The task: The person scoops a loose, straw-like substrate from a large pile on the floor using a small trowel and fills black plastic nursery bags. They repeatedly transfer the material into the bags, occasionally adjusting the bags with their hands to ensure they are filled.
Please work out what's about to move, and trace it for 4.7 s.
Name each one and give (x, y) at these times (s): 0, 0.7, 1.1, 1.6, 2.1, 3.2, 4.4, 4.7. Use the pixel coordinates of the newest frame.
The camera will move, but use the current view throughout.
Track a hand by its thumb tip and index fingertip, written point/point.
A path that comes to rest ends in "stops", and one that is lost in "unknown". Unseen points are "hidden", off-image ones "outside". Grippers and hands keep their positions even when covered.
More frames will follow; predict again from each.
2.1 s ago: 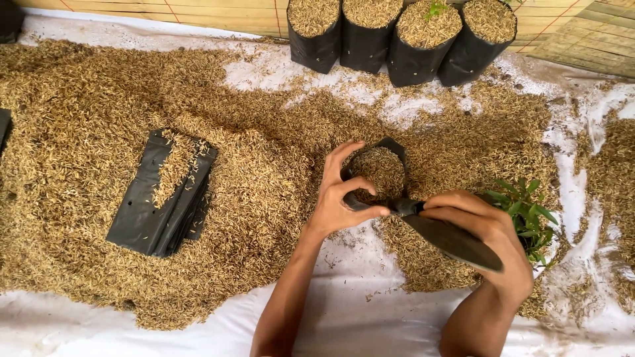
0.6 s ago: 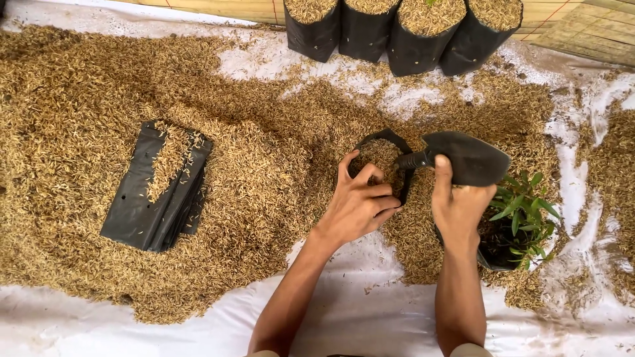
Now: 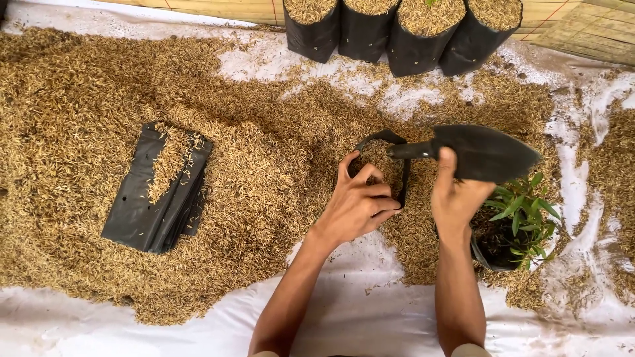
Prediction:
small black garden trowel: (468, 153) (458, 148) (451, 165) (456, 161) (444, 165) (446, 164) (452, 158) (441, 171)
left hand: (396, 209)/(396, 208) (370, 176)/(361, 177) (345, 174)/(355, 155) (343, 178)/(354, 150) (347, 181)/(354, 150) (348, 183)/(355, 151) stops
right hand: (447, 145)/(448, 136) (436, 151)/(431, 156) (430, 157)/(434, 160) (433, 155)/(441, 147) (416, 161)/(422, 152) (420, 158)/(430, 142) (434, 153)/(434, 151) (420, 168)/(415, 169)

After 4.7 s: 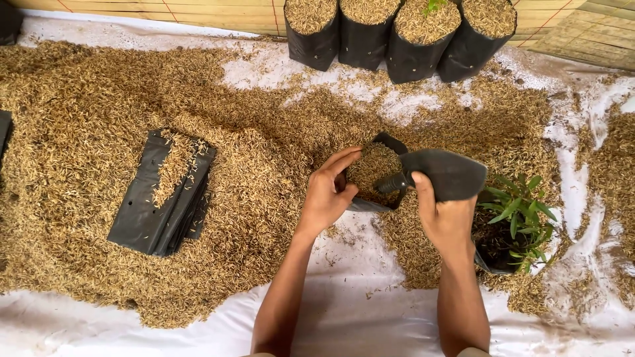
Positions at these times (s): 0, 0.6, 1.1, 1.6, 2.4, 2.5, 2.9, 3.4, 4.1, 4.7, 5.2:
small black garden trowel: (439, 174) (411, 184) (428, 175) (529, 170) (544, 117) (521, 120) (440, 245) (411, 265) (408, 222) (333, 238) (351, 231)
open black nursery bag of rice husks: (375, 173) (370, 174) (372, 174) (375, 173) (376, 169) (375, 169) (352, 152) (318, 140) (311, 141) (297, 137) (287, 136)
left hand: (349, 188)/(359, 157) (346, 188)/(355, 154) (349, 189)/(357, 155) (366, 193)/(364, 181) (373, 209)/(353, 139) (372, 208)/(350, 140) (360, 193)/(310, 129) (337, 181)/(259, 128) (330, 181)/(255, 128) (315, 177)/(229, 130) (303, 174)/(218, 132)
right hand: (418, 171)/(413, 172) (387, 174)/(388, 166) (403, 170)/(405, 166) (475, 163)/(491, 147) (498, 166)/(504, 156) (482, 172)/(486, 163) (456, 289)/(472, 265) (419, 300)/(426, 296) (426, 256)/(444, 233) (353, 253)/(354, 236) (371, 258)/(364, 250)

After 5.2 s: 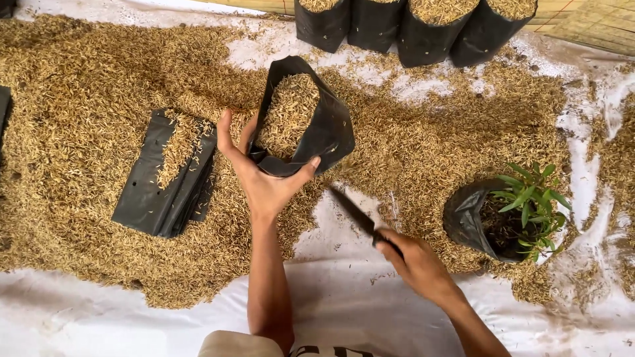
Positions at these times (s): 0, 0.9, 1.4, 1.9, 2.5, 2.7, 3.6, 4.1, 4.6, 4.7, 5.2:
small black garden trowel: (360, 218) (358, 176) (368, 215) (405, 185) (390, 196) (415, 178) (390, 71) (323, 72) (411, 74) (427, 72) (297, 42)
open black nursery bag of rice husks: (301, 118) (302, 116) (305, 117) (317, 118) (334, 123) (341, 131) (396, 201) (389, 202) stops
left hand: (316, 158)/(229, 112) (320, 158)/(231, 112) (324, 160)/(237, 113) (335, 161)/(257, 108) (348, 163)/(280, 106) (352, 171)/(294, 110) (389, 232)/(396, 155) (363, 182)/(366, 172) (354, 176)/(362, 167) stops
right hand: (381, 246)/(374, 237) (366, 195)/(356, 196) (391, 239)/(393, 219) (414, 219)/(404, 206) (401, 221)/(402, 213) (429, 196)/(406, 209) (428, 78)/(411, 64) (340, 78)/(332, 71) (429, 73)/(426, 67) (457, 66)/(453, 49) (353, 49)/(340, 44)

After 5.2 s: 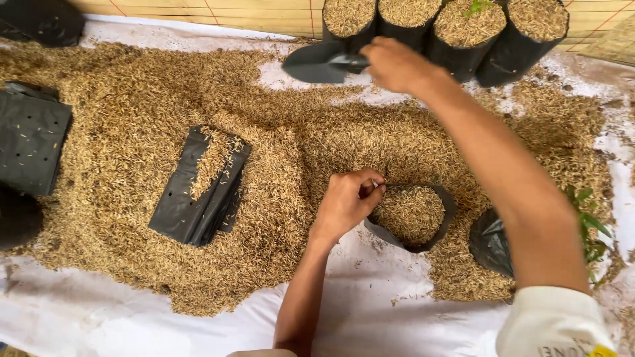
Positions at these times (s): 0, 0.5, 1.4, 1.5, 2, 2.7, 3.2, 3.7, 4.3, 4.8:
small black garden trowel: (323, 63) (279, 39) (305, 68) (300, 52) (285, 40) (302, 64) (388, 84) (361, 64) (394, 88) (462, 92)
right hand: (377, 68)/(365, 64) (308, 61)/(302, 47) (326, 28)/(307, 37) (328, 34)/(312, 25) (313, 31)/(315, 30) (346, 61)/(327, 47) (445, 75)/(412, 64) (420, 85)/(395, 57) (421, 93)/(422, 85) (496, 95)/(503, 87)

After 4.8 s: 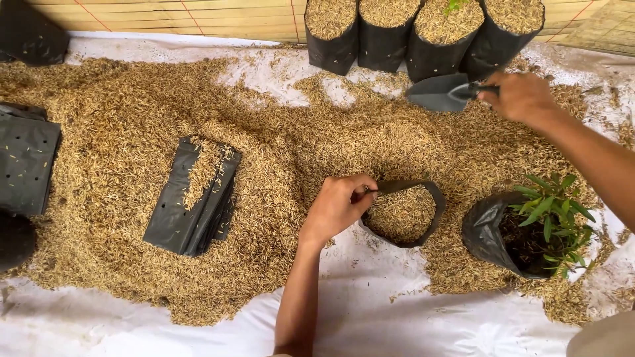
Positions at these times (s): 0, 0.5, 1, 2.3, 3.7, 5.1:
small black garden trowel: (449, 92) (445, 101) (418, 84) (323, 101) (408, 97) (509, 107)
right hand: (482, 93)/(489, 85) (479, 104)/(480, 100) (454, 88)/(459, 84) (356, 100)/(350, 99) (446, 92)/(445, 79) (538, 107)/(556, 106)

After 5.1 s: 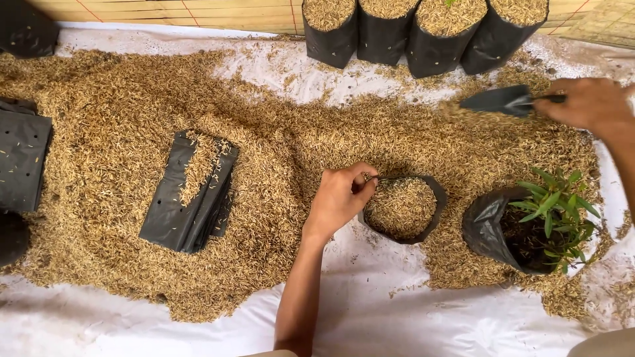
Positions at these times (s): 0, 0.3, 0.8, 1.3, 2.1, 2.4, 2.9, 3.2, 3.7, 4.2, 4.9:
small black garden trowel: (505, 101) (459, 111) (496, 103) (466, 176) (470, 181) (515, 103) (460, 117) (485, 105) (473, 165) (491, 183) (514, 179)
left hand: (369, 184)/(378, 172) (372, 182)/(378, 176) (372, 182)/(377, 177) (369, 178)/(372, 174) (373, 181)/(377, 178) (377, 191)/(378, 175) (383, 178)/(379, 174) (366, 164)/(376, 165) (378, 168)/(398, 168) (377, 170)/(402, 173) (368, 163)/(401, 172)
right hand: (534, 101)/(551, 100) (473, 115)/(481, 113) (517, 106)/(529, 102) (506, 172)/(507, 163) (523, 168)/(533, 151) (564, 99)/(585, 102) (488, 116)/(500, 112) (507, 102)/(526, 97) (516, 157)/(522, 148) (535, 181)/(567, 174) (484, 176)/(480, 152)

